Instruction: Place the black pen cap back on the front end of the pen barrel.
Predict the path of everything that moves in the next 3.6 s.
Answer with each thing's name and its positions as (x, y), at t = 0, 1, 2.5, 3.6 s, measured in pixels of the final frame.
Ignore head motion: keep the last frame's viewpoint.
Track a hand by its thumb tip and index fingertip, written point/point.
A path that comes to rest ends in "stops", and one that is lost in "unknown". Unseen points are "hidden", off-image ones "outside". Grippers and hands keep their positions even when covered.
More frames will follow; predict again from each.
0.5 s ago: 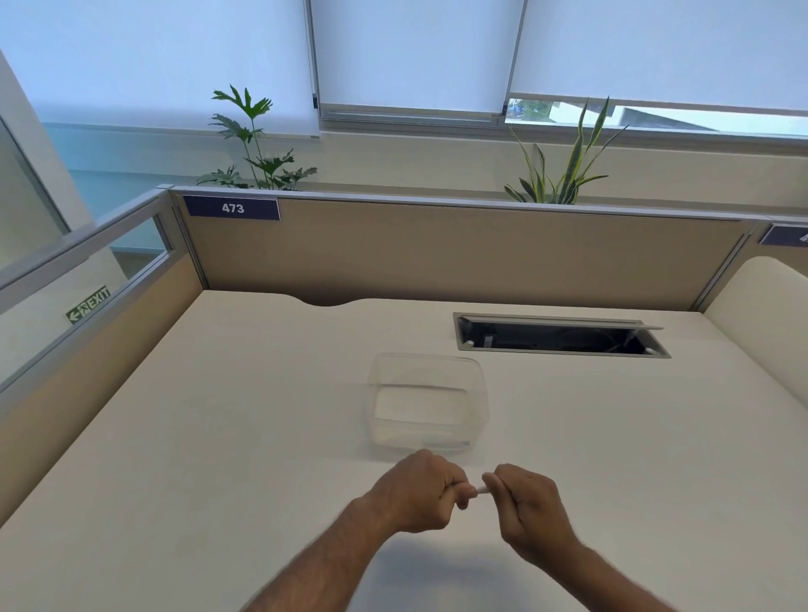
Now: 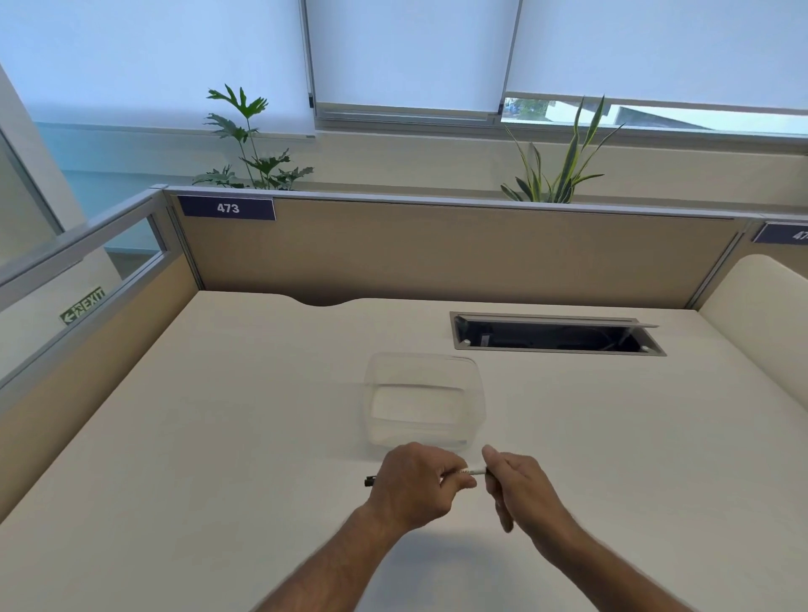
white pen with black cap: (452, 474) (502, 460) (471, 460) (457, 519)
left hand: (472, 472)/(457, 478) (437, 509)/(403, 454) (438, 522)/(398, 458) (427, 509)/(393, 466)
right hand: (483, 448)/(490, 496) (511, 400)/(491, 450) (461, 456)/(450, 444) (469, 541)/(451, 551)

